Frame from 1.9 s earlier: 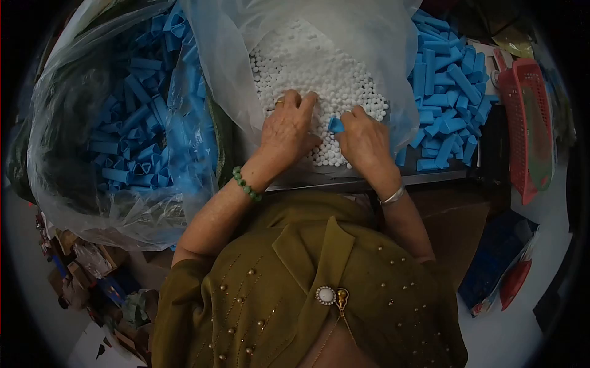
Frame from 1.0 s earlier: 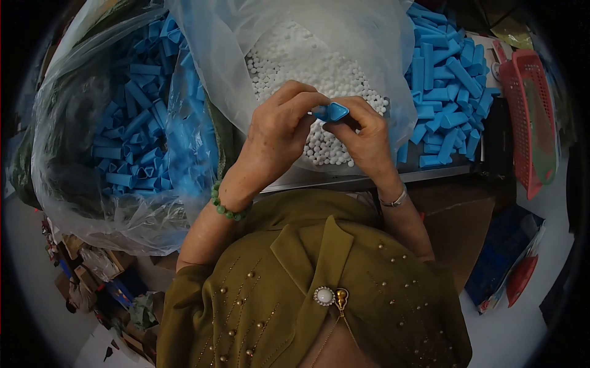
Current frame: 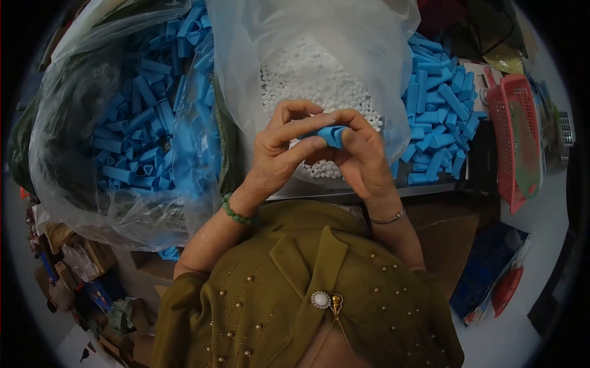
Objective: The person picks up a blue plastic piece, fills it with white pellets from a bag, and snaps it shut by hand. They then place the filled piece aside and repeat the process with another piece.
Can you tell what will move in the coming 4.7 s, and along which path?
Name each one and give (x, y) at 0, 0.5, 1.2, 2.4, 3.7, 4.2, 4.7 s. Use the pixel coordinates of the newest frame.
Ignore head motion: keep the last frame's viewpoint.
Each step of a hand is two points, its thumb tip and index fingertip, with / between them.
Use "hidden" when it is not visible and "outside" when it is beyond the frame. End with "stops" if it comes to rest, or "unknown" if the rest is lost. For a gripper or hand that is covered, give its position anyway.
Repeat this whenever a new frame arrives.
blue triangular plastic tube: hidden hidden hidden (146, 107) (332, 136) (334, 131) (340, 131)
left hand: (320, 142)/(329, 119) (321, 149)/(330, 124) (269, 156)/(276, 137) (133, 111)/(119, 92) (307, 141)/(310, 112) (320, 135)/(333, 114) (322, 136)/(331, 111)
right hand: (354, 129)/(326, 119) (347, 131)/(327, 124) (463, 87)/(461, 81) (348, 147)/(342, 138) (335, 148)/(339, 134) (334, 141)/(334, 123) (336, 143)/(339, 123)

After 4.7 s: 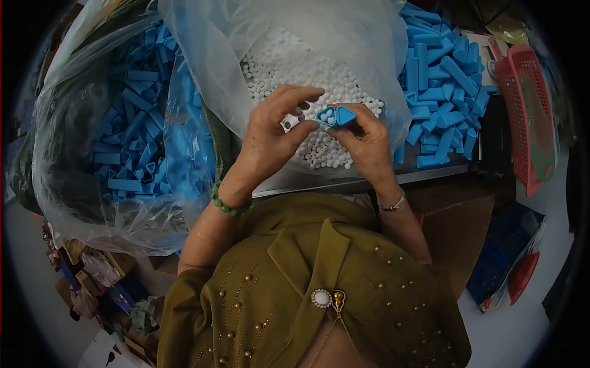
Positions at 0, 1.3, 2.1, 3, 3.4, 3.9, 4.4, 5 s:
blue triangular plastic tube: (336, 117) (433, 129) hidden (419, 86) stops
blue triangular plastic tube: hidden hidden hidden (259, 132) (338, 124) (331, 137) (337, 119) (348, 116)
handful of white pellets: hidden hidden hidden hidden hidden hidden (314, 119) (303, 104)
left hand: (312, 125)/(318, 97) (284, 145)/(286, 98) (132, 127)/(128, 119) (232, 127)/(247, 102) (304, 136)/(303, 123) (305, 140)/(312, 113) (316, 126)/(322, 110) (310, 109)/(314, 94)
right hand: (330, 130)/(331, 109) (474, 121)/(465, 95) (463, 103)/(456, 84) (300, 143)/(282, 124) (331, 140)/(329, 117) (335, 147)/(342, 140) (331, 135)/(328, 116) (335, 128)/(336, 106)

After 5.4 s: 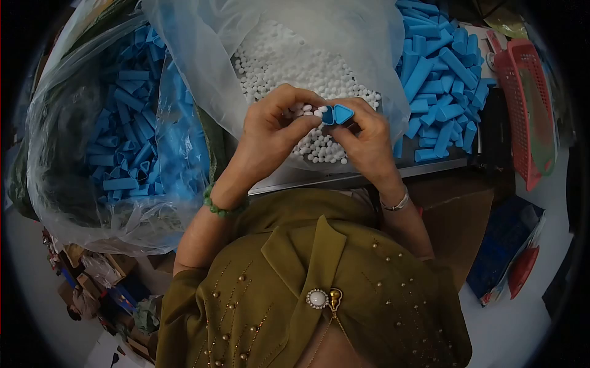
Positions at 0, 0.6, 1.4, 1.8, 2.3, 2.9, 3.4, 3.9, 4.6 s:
blue triangular plastic tube: (336, 115) (335, 117) (337, 120) (327, 114) (321, 136) (467, 99) hidden hidden (431, 76)
left hand: (316, 121)/(321, 107) (313, 125)/(318, 104) (293, 108)/(304, 81) (317, 133)/(321, 96) (319, 152)/(310, 89) (319, 156)/(324, 116) (143, 126)/(141, 114) (137, 135)/(136, 129) (295, 137)/(293, 107)
right hand: (329, 127)/(326, 106) (325, 134)/(324, 109) (323, 133)/(323, 108) (345, 127)/(323, 107) (348, 117)/(324, 124) (503, 93)/(485, 87) (486, 94)/(476, 78) (382, 140)/(366, 125) (347, 147)/(348, 127)

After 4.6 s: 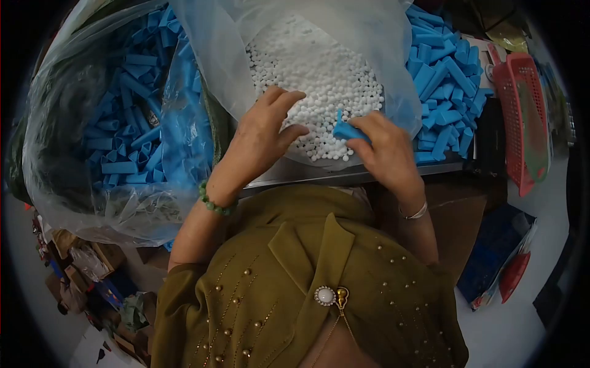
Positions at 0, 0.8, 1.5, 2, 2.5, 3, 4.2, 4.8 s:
blue triangular plastic tube: (349, 131) (337, 115) (344, 115) (343, 116) (342, 120) (343, 122) (344, 135) hidden
left hand: (304, 130)/(304, 101) (320, 123)/(324, 103) (325, 119)/(336, 95) (332, 122)/(351, 99) (324, 118)/(353, 101) (328, 125)/(336, 95) (345, 149)/(355, 108) (243, 125)/(248, 101)
right hand: (353, 143)/(355, 125) (335, 129)/(336, 109) (334, 127)/(341, 108) (337, 127)/(338, 109) (332, 134)/(334, 110) (333, 134)/(334, 111) (366, 125)/(351, 116) (418, 108)/(421, 103)

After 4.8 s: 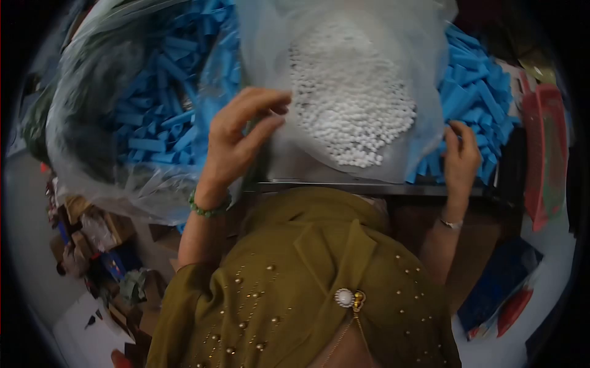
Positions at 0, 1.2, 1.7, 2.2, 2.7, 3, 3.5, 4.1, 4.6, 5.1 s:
blue triangular plastic tube: hidden (214, 89) (311, 120) (366, 144) (367, 127) (369, 126) (390, 137) (370, 130) (362, 131) (358, 145)
left hand: (279, 121)/(287, 98) (216, 106)/(218, 85) (342, 162)/(358, 148) (332, 149)/(347, 119) (351, 133)/(362, 114) (352, 131)/(375, 115) (349, 126)/(366, 107) (361, 133)/(384, 112) (354, 147)/(365, 122) (352, 158)/(368, 128)
right hand: (448, 128)/(451, 124) (345, 143)/(341, 123) (365, 159)/(360, 140) (375, 154)/(380, 150) (365, 141)/(370, 127) (365, 138)/(371, 128) (372, 136)/(383, 118) (358, 139)/(365, 123) (355, 147)/(357, 124) (370, 131)/(353, 130)

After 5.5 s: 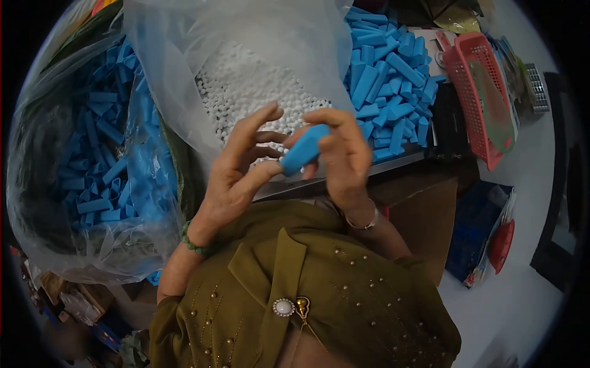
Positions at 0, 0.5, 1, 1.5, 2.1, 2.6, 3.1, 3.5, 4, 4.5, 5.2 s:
blue triangular plastic tube: hidden hidden hidden (106, 151) (330, 124) (326, 131) (293, 146) (283, 127) (291, 125) (296, 128) (277, 142)
handful of white pellets: hidden hidden hidden hidden hidden hidden hidden (258, 127) (270, 124) (290, 130) hidden
left hand: (279, 159)/(284, 119) (233, 177)/(236, 157) (111, 163)/(110, 152) (108, 157)/(101, 144) (293, 128)/(294, 104) (297, 143)/(302, 138) (252, 156)/(255, 125) (263, 140)/(266, 121) (271, 130)/(283, 111) (275, 134)/(280, 112) (280, 152)/(288, 125)
right hand: (325, 129)/(307, 121) (416, 70)/(415, 65) (350, 129)/(338, 113) (285, 162)/(278, 152) (308, 145)/(319, 137) (320, 150)/(330, 139) (308, 154)/(305, 142) (288, 145)/(285, 125) (290, 139)/(290, 119) (288, 140)/(289, 121) (289, 128)/(271, 125)

